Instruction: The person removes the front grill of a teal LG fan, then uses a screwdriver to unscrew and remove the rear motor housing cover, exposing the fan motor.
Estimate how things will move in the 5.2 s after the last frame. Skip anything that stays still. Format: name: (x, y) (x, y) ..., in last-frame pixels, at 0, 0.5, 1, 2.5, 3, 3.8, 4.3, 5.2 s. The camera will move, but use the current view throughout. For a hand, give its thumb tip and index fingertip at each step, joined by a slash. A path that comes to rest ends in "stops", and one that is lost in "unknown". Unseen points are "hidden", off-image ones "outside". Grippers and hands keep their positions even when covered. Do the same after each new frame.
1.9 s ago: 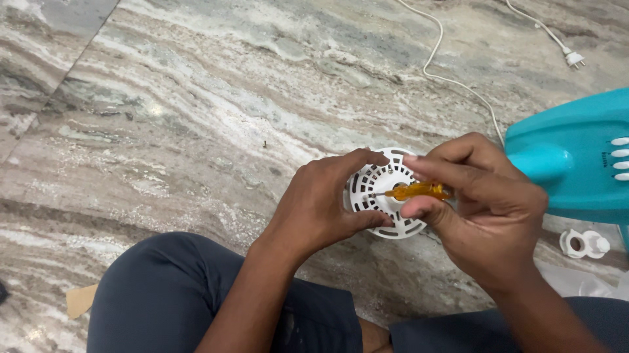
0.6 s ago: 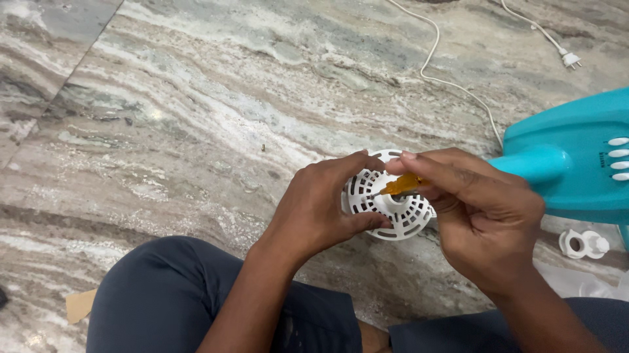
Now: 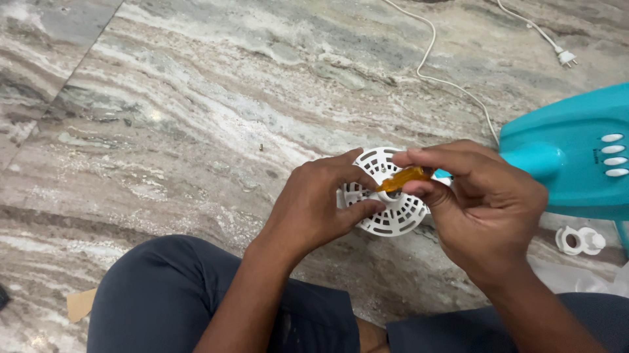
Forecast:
yellow-handled screwdriver: (400, 179) (394, 190) (390, 188) (394, 188) (389, 180) (405, 174) (442, 157) (446, 154)
teal LG fan with white motor housing: (529, 162) (536, 164) (539, 167) (541, 166) (540, 165) (543, 166) (552, 161) (555, 159)
left hand: (380, 213)/(374, 187) (365, 207)/(372, 191) (365, 201)/(362, 190) (363, 192)/(372, 183) (366, 191)/(374, 181) (368, 192)/(377, 181) (364, 203)/(369, 188) (369, 203)/(366, 193)
right hand: (406, 182)/(412, 151) (392, 194)/(398, 169) (392, 205)/(396, 175) (388, 205)/(402, 173) (393, 201)/(402, 166) (407, 182)/(421, 136) (456, 157)/(472, 115) (458, 153)/(475, 114)

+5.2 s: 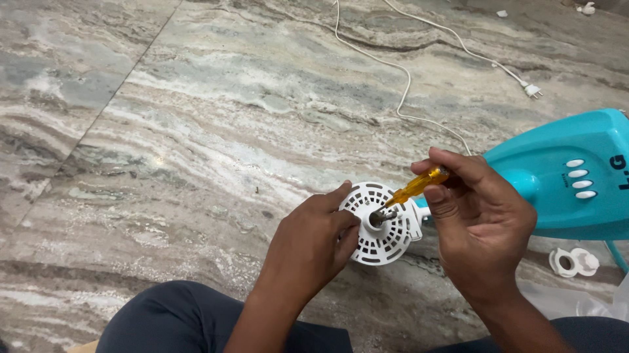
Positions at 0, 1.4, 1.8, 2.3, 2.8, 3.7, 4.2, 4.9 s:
yellow-handled screwdriver: (413, 187) (409, 189) (410, 189) (404, 190) (387, 201) (376, 208) (380, 207) (381, 205)
left hand: (355, 233)/(352, 224) (358, 222)/(343, 213) (356, 221)/(347, 211) (352, 222)/(345, 213) (354, 233)/(353, 212) (353, 234)/(353, 211) (354, 233)/(353, 212) (352, 232)/(355, 217)
right hand: (423, 186)/(433, 153) (419, 189)/(428, 156) (418, 189)/(427, 156) (416, 189)/(426, 162) (396, 202)/(405, 175) (387, 208)/(383, 189) (387, 206)/(388, 179) (390, 206)/(386, 184)

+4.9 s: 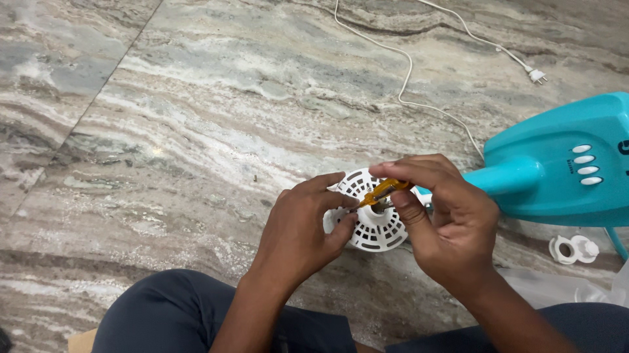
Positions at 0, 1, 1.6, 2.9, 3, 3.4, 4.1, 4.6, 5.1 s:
yellow-handled screwdriver: (381, 192) (411, 178) (422, 181) (458, 163) (456, 161) (428, 177) (424, 178) stops
teal LG fan with white motor housing: (508, 176) (522, 183) (522, 183) (522, 183) (522, 183) (507, 180) stops
small metal screw: (351, 211) hidden hidden hidden hidden hidden (258, 179) stops
left hand: (351, 221)/(354, 206) (344, 184)/(330, 188) (257, 175)/(256, 175) (308, 174)/(303, 167) (325, 187)/(321, 180) (386, 240)/(362, 179) (388, 233)/(367, 181) stops
right hand: (391, 193)/(386, 171) (430, 176)/(433, 154) (444, 179)/(446, 155) (467, 148)/(486, 131) (467, 148)/(489, 137) (431, 166)/(452, 147) (417, 180)/(435, 156) (415, 186)/(430, 159) (410, 190)/(424, 163)

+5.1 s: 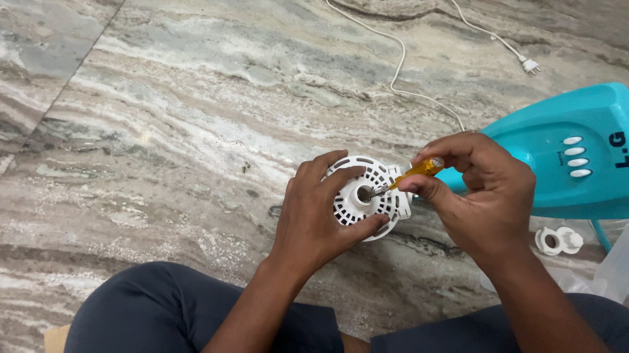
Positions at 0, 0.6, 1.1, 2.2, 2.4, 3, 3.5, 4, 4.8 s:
yellow-handled screwdriver: (416, 173) (412, 174) (409, 175) (411, 172) (408, 175) (412, 173) (516, 162) (493, 158) (464, 154)
teal LG fan with white motor housing: (501, 169) (501, 169) (503, 169) (504, 169) (505, 168) (507, 170) (503, 173) (505, 175) (511, 221)
left hand: (382, 225)/(360, 174) (389, 233)/(372, 181) (391, 233)/(373, 180) (388, 224)/(372, 182) (388, 224)/(371, 182) (388, 226)/(372, 173) (389, 233)/(372, 173) (378, 250)/(373, 161) (348, 259)/(366, 160)
right hand: (405, 181)/(420, 153) (398, 182)/(412, 162) (401, 189)/(403, 144) (427, 165)/(419, 146) (405, 184)/(412, 151) (420, 170)/(420, 150) (476, 127)/(461, 106) (466, 214)/(470, 172) (448, 163)/(441, 132)

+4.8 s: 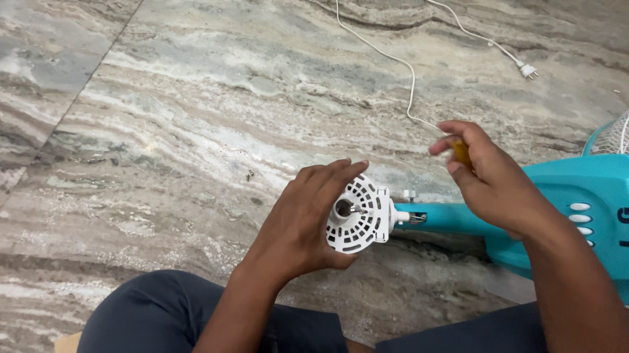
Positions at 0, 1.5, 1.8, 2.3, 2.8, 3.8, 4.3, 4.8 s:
yellow-handled screwdriver: (461, 154) (399, 189) (397, 190) (397, 188) (390, 189) (374, 199) (383, 192) (391, 185)
left hand: (349, 261)/(364, 164) (362, 233)/(359, 202) (362, 233)/(359, 202) (364, 231)/(358, 197) (363, 230)/(359, 201) (357, 219)/(355, 198) (356, 221)/(356, 204) (355, 225)/(356, 204)
right hand: (445, 164)/(437, 134) (392, 201)/(392, 179) (390, 203)/(390, 181) (371, 198)/(391, 181) (380, 204)/(388, 164) (373, 213)/(368, 182) (392, 186)/(376, 163) (402, 186)/(395, 152)

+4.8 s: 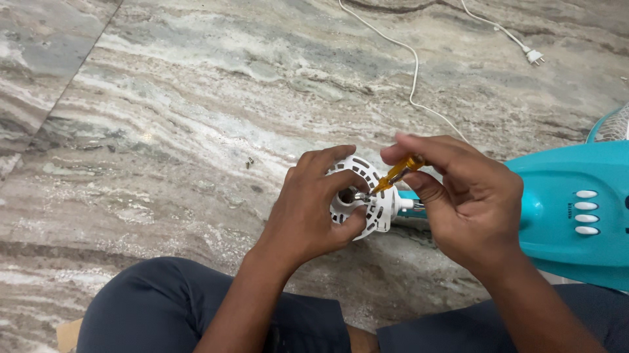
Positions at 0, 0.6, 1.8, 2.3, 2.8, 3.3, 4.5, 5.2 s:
yellow-handled screwdriver: (395, 174) (421, 162) (422, 161) (430, 165) (423, 181) (423, 178) (403, 149) (389, 149)
teal LG fan with white motor housing: (513, 208) (511, 207) (512, 207) (525, 214) (525, 214) (525, 214) (525, 212) (514, 206)
small metal screw: (368, 197) (365, 196) (376, 185) (299, 169) (249, 159) (248, 166) stops
left hand: (357, 215)/(359, 193) (363, 206)/(359, 196) (372, 193)/(367, 183) (335, 143)/(324, 123) (248, 159)/(243, 158) (244, 167)/(241, 167) (343, 170)/(347, 159) (346, 172)/(349, 166)
right hand: (407, 174)/(400, 139) (443, 147)/(446, 125) (443, 146)/(447, 131) (450, 152)/(453, 130) (417, 165)/(418, 143) (416, 165)/(417, 145) (413, 144)/(426, 121) (386, 155)/(399, 118)

